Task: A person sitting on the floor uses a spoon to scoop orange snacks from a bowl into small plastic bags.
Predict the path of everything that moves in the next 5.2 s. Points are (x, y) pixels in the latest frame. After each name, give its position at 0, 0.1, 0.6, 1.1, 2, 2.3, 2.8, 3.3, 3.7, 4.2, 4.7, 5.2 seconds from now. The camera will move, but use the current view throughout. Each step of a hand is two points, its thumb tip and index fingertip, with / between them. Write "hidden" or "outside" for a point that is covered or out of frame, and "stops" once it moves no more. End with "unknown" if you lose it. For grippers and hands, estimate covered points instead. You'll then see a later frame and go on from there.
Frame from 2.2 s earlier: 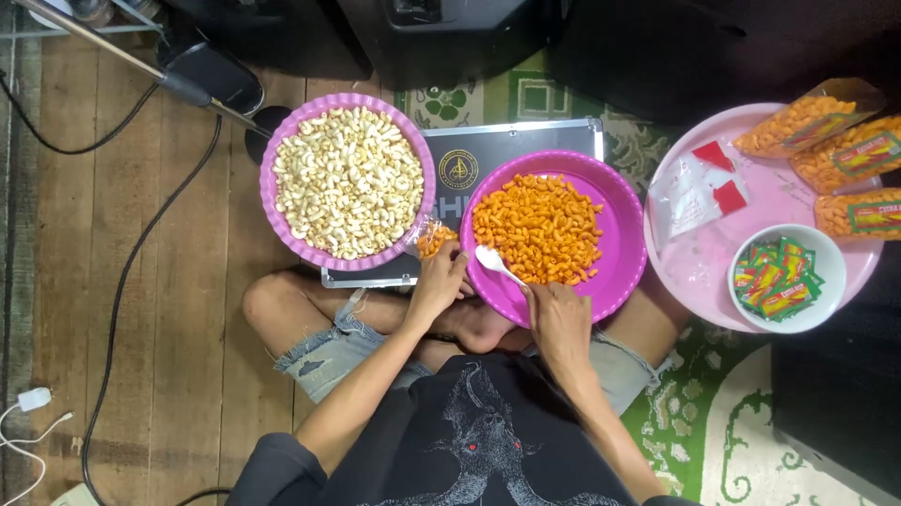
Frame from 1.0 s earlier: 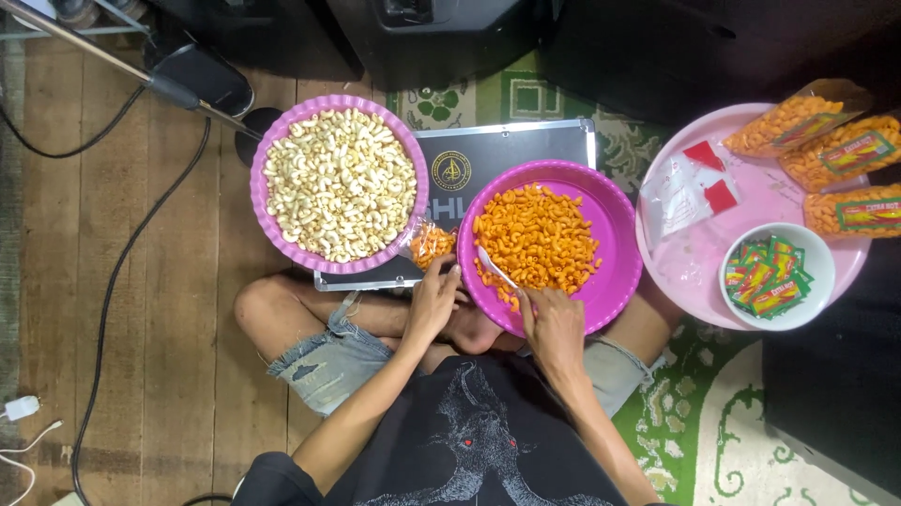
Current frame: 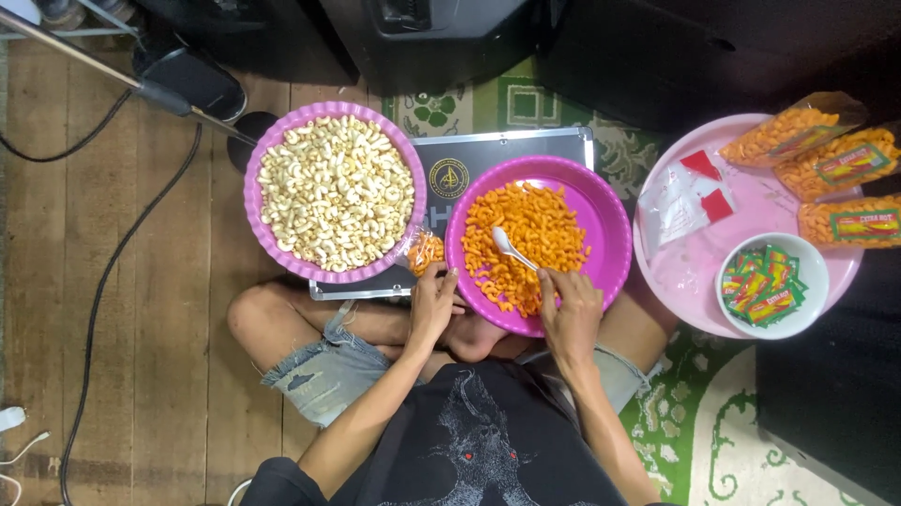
white plastic spoon: (514, 252) (515, 250) (544, 272) (543, 300) (570, 304) (556, 299) (544, 304) stops
small clear bag of orange snacks: (425, 252) (425, 252) (425, 252) (425, 252) (425, 252) (425, 252) (425, 252) (414, 264) (433, 298) (466, 334) (478, 329) (477, 338)
magenta bowl of orange snacks: (539, 246) (536, 232) (533, 225) (532, 229) (533, 238) stops
left hand: (452, 268)/(455, 266) (452, 267)/(455, 265) (457, 272)/(458, 265) (454, 275)/(456, 267) (463, 298)/(456, 284) (445, 299)/(436, 288) (408, 264)/(385, 241) (404, 280)/(392, 281) (406, 304)/(413, 299) (440, 333)/(444, 327) (453, 353)/(459, 350) (447, 356)/(455, 351)
right hand: (540, 271)/(542, 274) (546, 275)/(547, 278) (581, 292)/(586, 286) (570, 298)/(573, 297) (603, 317)/(605, 306) (580, 311)/(588, 307) (461, 255)/(440, 238) (440, 266)/(435, 256) (467, 303)/(458, 303) (506, 336)/(501, 330) (525, 355)/(513, 352) (516, 357)/(506, 354)

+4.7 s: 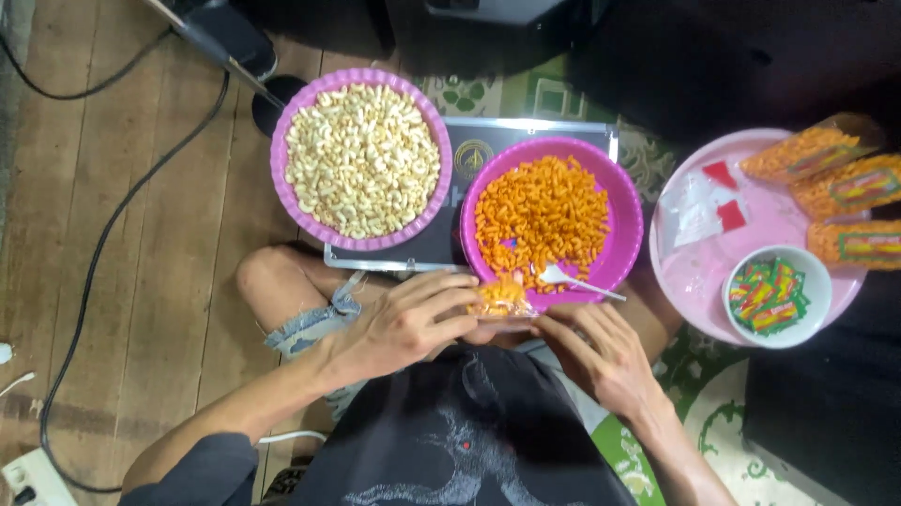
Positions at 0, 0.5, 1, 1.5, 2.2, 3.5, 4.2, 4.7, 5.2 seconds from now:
white plastic spoon: (577, 282) (577, 282) (577, 282) (577, 282) (577, 282) (584, 263) (586, 267) (563, 268) (567, 273)
small clear bag of orange snacks: (501, 298) (497, 308) (495, 310) (491, 310) (481, 308) (460, 267) (444, 264) (439, 264) (448, 276)
left hand: (475, 318)/(481, 316) (467, 322)/(475, 319) (508, 349)/(512, 289) (484, 335)/(492, 287) (482, 335)/(485, 286) (486, 283)/(473, 254) (464, 283)/(446, 255) (461, 284)/(442, 256) (460, 296)/(450, 266)
right hand: (545, 326)/(534, 322) (535, 328)/(525, 325) (532, 332)/(519, 326) (493, 346)/(488, 326) (491, 348)/(483, 333) (597, 271)/(601, 270) (598, 279)/(597, 273) (581, 273)/(580, 269) (600, 279)/(602, 273)

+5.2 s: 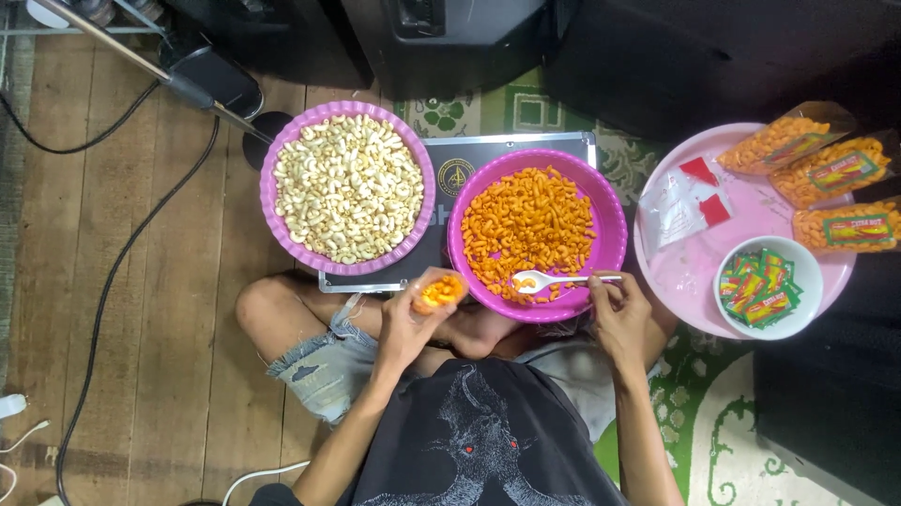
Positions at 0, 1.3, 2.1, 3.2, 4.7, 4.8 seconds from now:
white plastic spoon: (556, 280) (557, 277) (536, 277) (546, 272) (451, 313) (456, 310)
small clear bag of orange snacks: (441, 291) (404, 275) (414, 279) (442, 289) (450, 304) (447, 305)
left hand: (454, 310)/(442, 281) (412, 275)/(395, 263) (439, 298)/(408, 272) (460, 312)/(438, 280) (461, 326)/(449, 282) (460, 327)/(447, 286)
right hand: (592, 282)/(594, 276) (584, 280)/(586, 279) (568, 276)/(566, 271) (585, 272)/(587, 266) (506, 336)/(490, 324) (509, 336)/(495, 321)

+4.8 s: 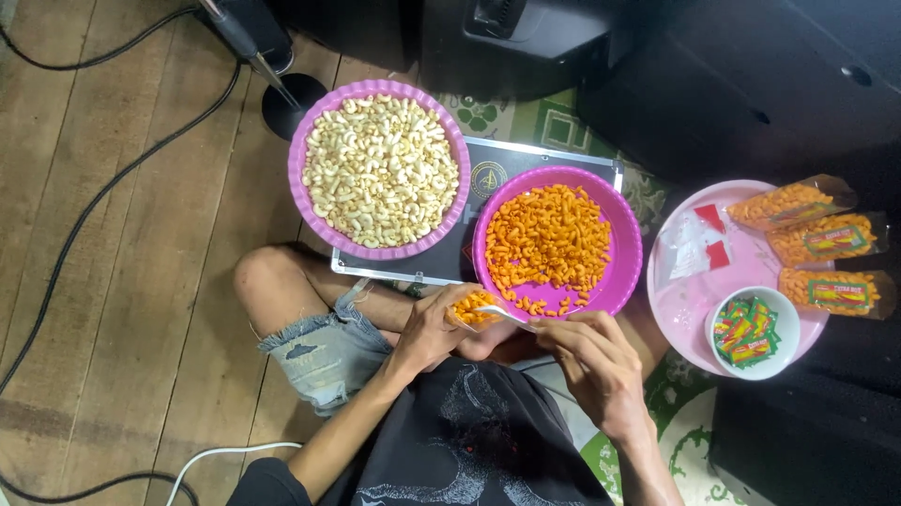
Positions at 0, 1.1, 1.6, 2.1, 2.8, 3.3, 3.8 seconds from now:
white plastic spoon: (507, 316) (463, 305) (562, 286) (600, 306) (594, 297) (567, 287) (559, 291)
small clear bag of orange snacks: (473, 308) (453, 307) (419, 282) (434, 276) (472, 286) (467, 289) (444, 289)
left hand: (481, 331)/(478, 289) (465, 329)/(458, 283) (440, 297)/(427, 264) (467, 289)/(443, 258) (500, 300)/(476, 271) (497, 301)/(475, 272) (473, 301)/(450, 274)
right hand: (550, 350)/(542, 333) (503, 337)/(487, 316) (603, 310)/(607, 299) (631, 314)/(628, 312) (617, 308)/(616, 303) (589, 294)/(583, 287) (591, 296)/(587, 289)

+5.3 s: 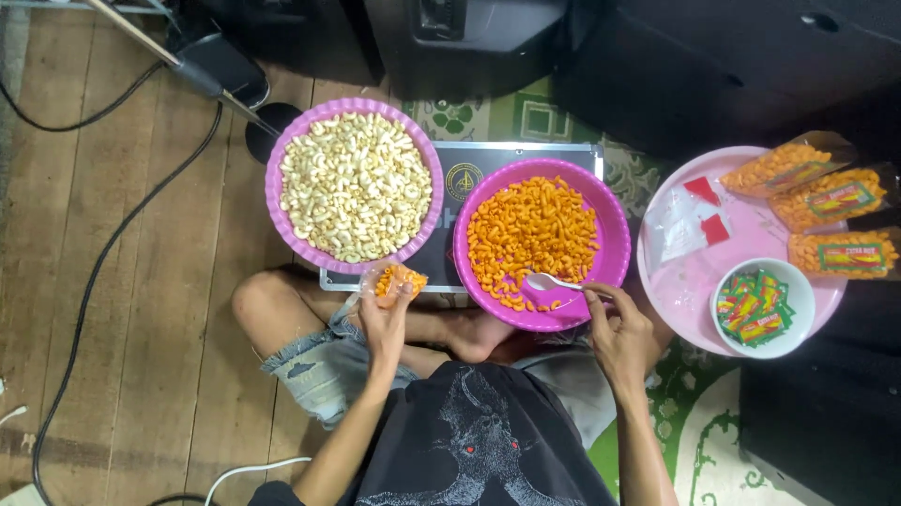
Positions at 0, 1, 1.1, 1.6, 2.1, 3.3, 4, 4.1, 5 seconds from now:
white plastic spoon: (562, 284) (563, 292) (558, 299) (501, 333) (594, 298) (589, 303) (561, 319) (568, 318) (551, 293)
small clear bag of orange snacks: (396, 282) (465, 309) (472, 311) (481, 321) (447, 299) (496, 314) (511, 315) (509, 312) (440, 299)
left hand: (412, 283)/(390, 269) (478, 323)/(471, 289) (482, 326)/(478, 290) (496, 343)/(492, 308) (471, 308)/(459, 287) (506, 336)/(504, 299) (527, 333)/(523, 296) (528, 333)/(521, 296) (466, 314)/(451, 282)
right hand: (590, 297)/(586, 294) (606, 300)/(603, 293) (601, 309)/(599, 301) (540, 370)/(527, 347) (618, 313)/(610, 300) (633, 308)/(626, 299) (588, 360)/(587, 341) (593, 356)/(596, 339) (580, 301)/(575, 295)

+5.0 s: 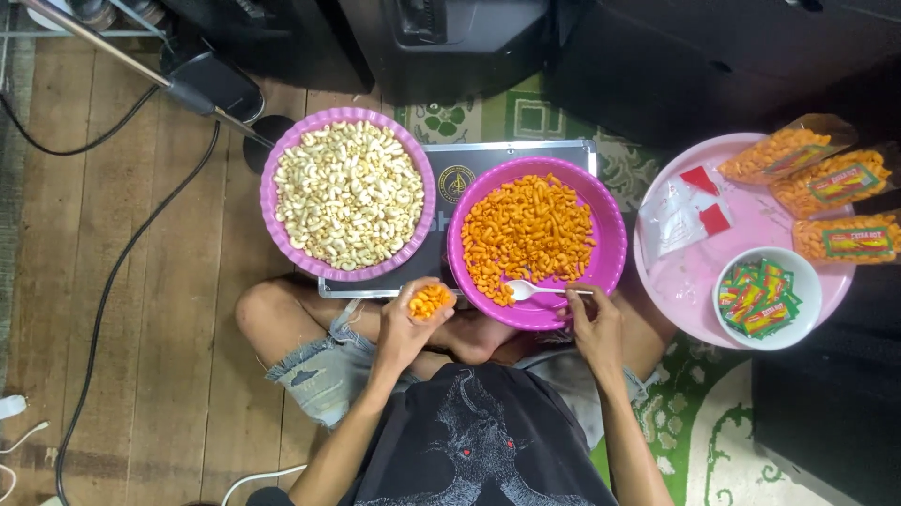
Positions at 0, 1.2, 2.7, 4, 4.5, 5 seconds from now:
white plastic spoon: (543, 290) (547, 290) (488, 322) (527, 277) (549, 284) (482, 319)
small clear bag of orange snacks: (429, 301) (441, 307) (467, 316) (423, 294) (423, 296) (464, 312)
left hand: (456, 314)/(440, 283) (462, 321)/(449, 291) (490, 334)/(480, 300) (454, 305)/(434, 279) (450, 302)/(434, 278) (479, 328)/(471, 292)
right hand: (572, 296)/(567, 290) (583, 290)/(579, 286) (526, 350)/(514, 330) (555, 287)/(551, 281) (587, 293)/(583, 287) (523, 351)/(514, 332)

